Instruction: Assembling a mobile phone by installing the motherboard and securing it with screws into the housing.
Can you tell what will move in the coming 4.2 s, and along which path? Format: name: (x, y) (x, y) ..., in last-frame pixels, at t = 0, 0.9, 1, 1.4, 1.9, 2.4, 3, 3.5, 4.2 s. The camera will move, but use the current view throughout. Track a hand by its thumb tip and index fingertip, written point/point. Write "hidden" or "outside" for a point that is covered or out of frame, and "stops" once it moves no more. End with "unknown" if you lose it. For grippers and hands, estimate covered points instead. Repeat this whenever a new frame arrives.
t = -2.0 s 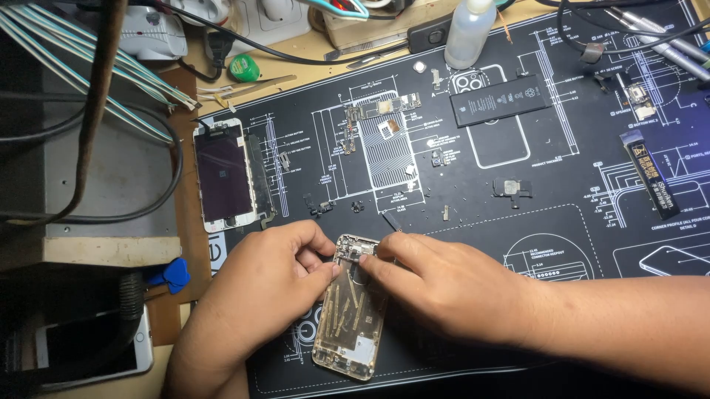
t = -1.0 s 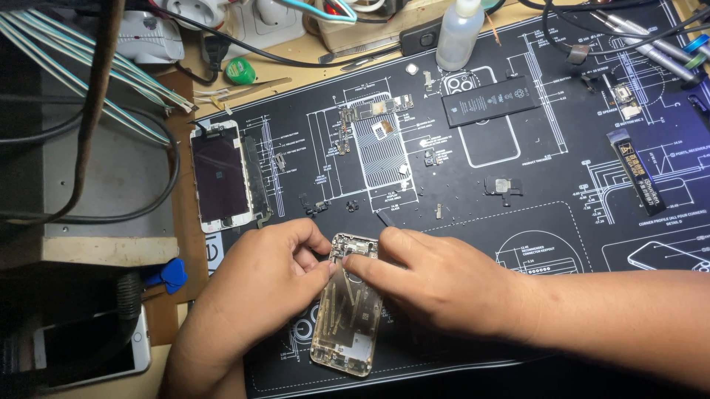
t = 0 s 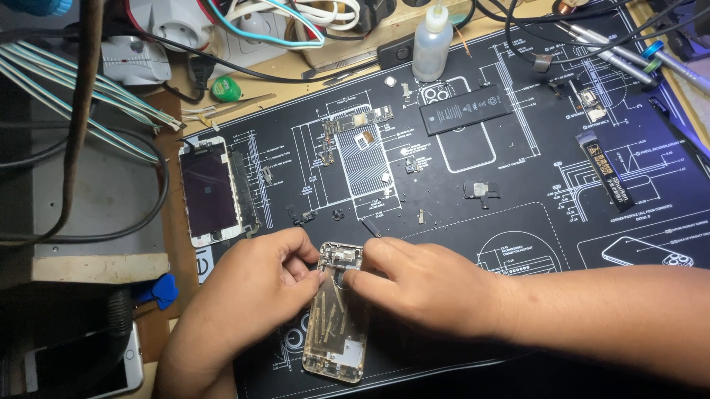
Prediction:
gold phone housing: (337, 315) (326, 302) (324, 304) (327, 303) (339, 304) (345, 300) (347, 294) (338, 298) (343, 304)
silver precision screwdriver: hidden (578, 120) (577, 120) (557, 121) (552, 126) (554, 125) (550, 128) (455, 221) hidden
left hand: (322, 278)/(314, 276) (313, 272)/(330, 261) (316, 273)/(335, 261) (326, 271)/(345, 265) (353, 275)/(367, 269) (353, 272)/(343, 274) (356, 266)/(354, 268) (339, 266)/(325, 273) (343, 273)/(348, 272)
right hand: (374, 291)/(355, 275) (569, 124)/(559, 117) (566, 124)/(557, 116) (549, 127)/(539, 124) (545, 128)/(533, 127) (548, 123)/(535, 133) (544, 134)/(525, 133) (462, 230)/(438, 231) (412, 270)/(390, 265)

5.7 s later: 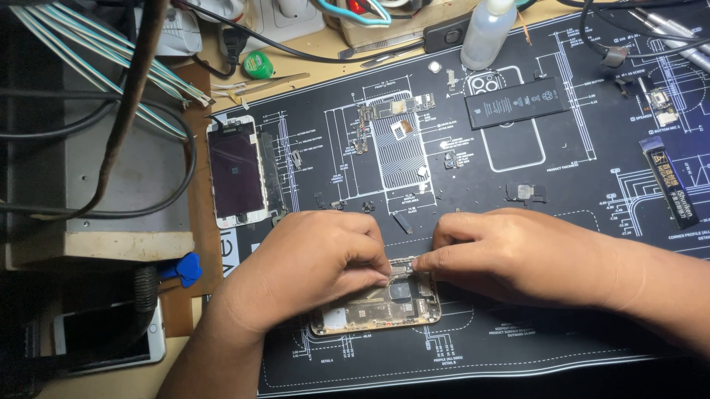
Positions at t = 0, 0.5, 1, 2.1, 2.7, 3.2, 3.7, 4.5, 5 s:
gold phone housing: (374, 299) (374, 299) (375, 298) (375, 302) (350, 309) (367, 305) stops
silver precision screwdriver: hidden hidden hidden (455, 220) (395, 280) (376, 284) (371, 287) (367, 286) hidden
left hand: (382, 280)/(380, 277) (382, 279)/(378, 278) (382, 279)/(379, 277) (391, 267)/(387, 263) (353, 261)/(337, 257) (337, 255)/(337, 257) (346, 258)/(337, 253) stops
right hand: (442, 281)/(412, 268) (446, 278)/(412, 267) (444, 279)/(412, 266) (474, 232)/(456, 209) (433, 294)/(407, 269) (421, 303)/(389, 274) (405, 303)/(381, 275) (399, 298)/(381, 274) (401, 305)/(373, 273)

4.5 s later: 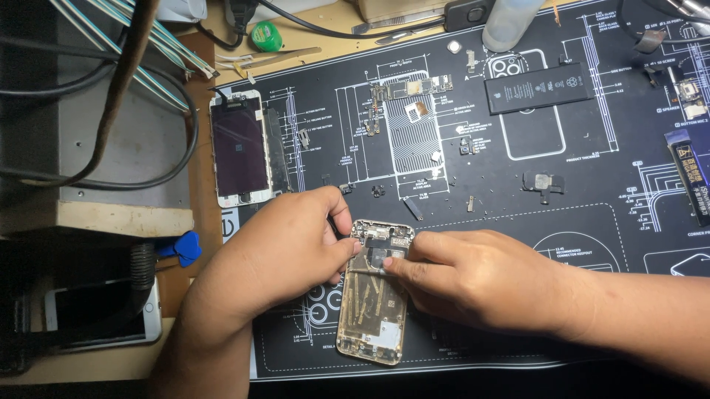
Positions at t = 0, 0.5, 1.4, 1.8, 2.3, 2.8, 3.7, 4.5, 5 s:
gold phone housing: (375, 293) (374, 293) (375, 292) (376, 292) (377, 292) (380, 293) (374, 291) (392, 275) (400, 276)
silver precision screwdriver: (375, 273) hidden hidden hidden hidden hidden (417, 228) (465, 207) (460, 227)
left hand: (358, 243)/(348, 238) (358, 242)/(349, 241) (357, 245)/(351, 241) (354, 246)/(352, 242) (356, 246)/(354, 244) (354, 247)/(354, 247) (345, 261)/(343, 265) (390, 250)/(392, 245) (399, 245)/(412, 241)
right hand: (408, 287)/(390, 261) (408, 294)/(382, 260) (409, 289)/(373, 271) (406, 281)/(375, 270) (411, 279)/(372, 265) (407, 290)/(381, 274) (432, 239)/(427, 214) (448, 218)/(446, 206) (451, 239)/(439, 237)

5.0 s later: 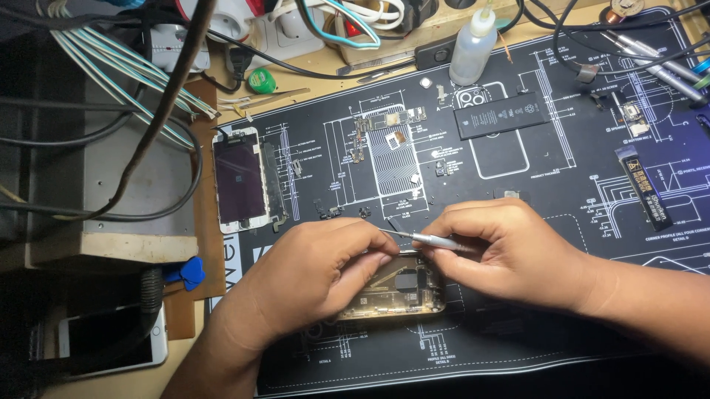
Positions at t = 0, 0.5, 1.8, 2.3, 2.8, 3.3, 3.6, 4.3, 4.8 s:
gold phone housing: (383, 288) (395, 290) (391, 299) (380, 305) (372, 302) stops
silver precision screwdriver: (435, 241) (438, 245) (517, 140) (526, 168) (512, 168) (517, 168) (521, 169) (538, 150) (515, 156)
left hand: (381, 259)/(392, 255) (382, 262)/(394, 255) (388, 271)/(402, 269) (379, 278)/(364, 281) (366, 273)/(351, 275) (341, 284)/(327, 277) (332, 286)/(321, 288) (300, 216)/(298, 234) (325, 276)/(311, 284)
right hand: (427, 252)/(417, 251) (436, 257)/(419, 257) (496, 144)/(498, 168) (522, 188)/(537, 201) (511, 206)/(525, 195) (527, 206)/(536, 194) (529, 206)/(543, 191) (513, 157)/(560, 182) (501, 166)/(531, 172)

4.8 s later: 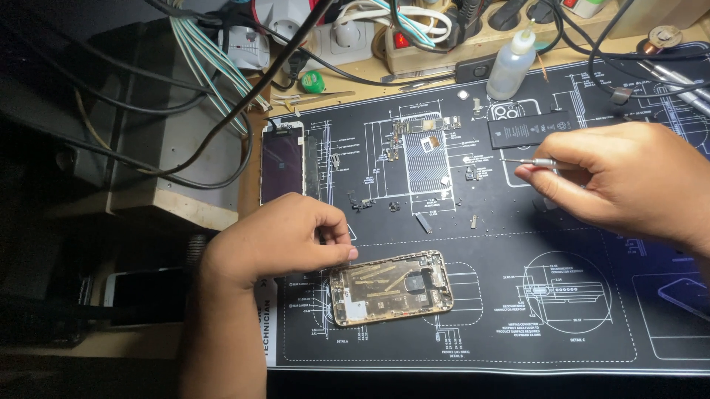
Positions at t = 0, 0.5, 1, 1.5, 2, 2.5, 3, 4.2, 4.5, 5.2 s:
silver precision screwdriver: (544, 164) (560, 142) (565, 127) (585, 111) (583, 114) (583, 115) (573, 132) (565, 150) stops
left hand: (353, 256)/(340, 262) (339, 165)/(337, 172) (316, 148)/(315, 155) (308, 141)/(309, 145) (309, 148)/(308, 149) (310, 149)/(309, 150) (351, 236)/(350, 236) (361, 266)/(364, 271) stops
right hand: (529, 172)/(558, 181) (543, 151)/(535, 150) (561, 143)/(545, 134) (570, 120)/(571, 124) (567, 119)/(562, 126) (564, 119)/(561, 127) (549, 137)/(543, 138) (536, 149)/(532, 147) (537, 150)/(528, 149) (536, 153)/(529, 152)

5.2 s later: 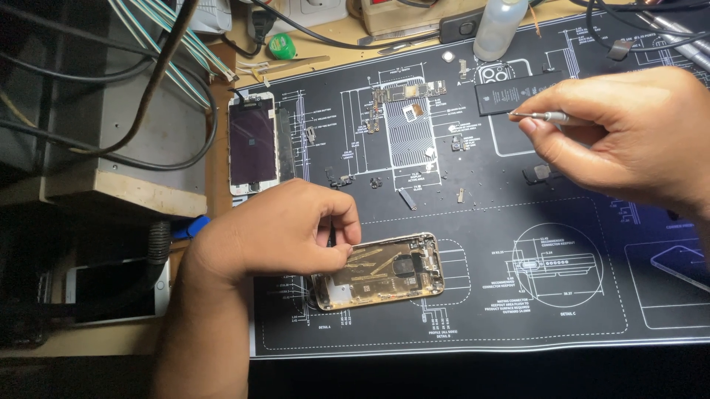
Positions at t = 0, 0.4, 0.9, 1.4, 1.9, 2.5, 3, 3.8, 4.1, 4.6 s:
gold phone housing: (377, 272) (382, 269) (394, 269) (416, 257) (421, 210) (381, 243) (381, 266) (378, 274) stops
silver precision screwdriver: (555, 117) (548, 122) (526, 164) (462, 214) (490, 188) (560, 106) (697, 56) (642, 58) (565, 125) (479, 224)
charging port flex cable: hidden hidden (667, 101) (667, 101) (667, 101) (667, 101) (667, 101) hidden hidden (473, 274)
left hand: (337, 252)/(349, 252) (339, 253)/(360, 248) (347, 241)/(384, 230) (399, 216)/(411, 178) (384, 196)/(385, 166) (393, 205)/(421, 184) (405, 235)/(425, 225) (398, 243)/(397, 237) (416, 222)/(415, 216) (442, 248)/(418, 229)
right hand: (527, 118)/(519, 117) (528, 124)/(521, 123) (495, 182)/(483, 176) (435, 252)/(428, 228) (453, 218)/(456, 210) (522, 116)/(509, 135) (674, 74)/(674, 73) (647, 74)/(642, 85) (548, 144)/(542, 135) (447, 231)/(441, 218)

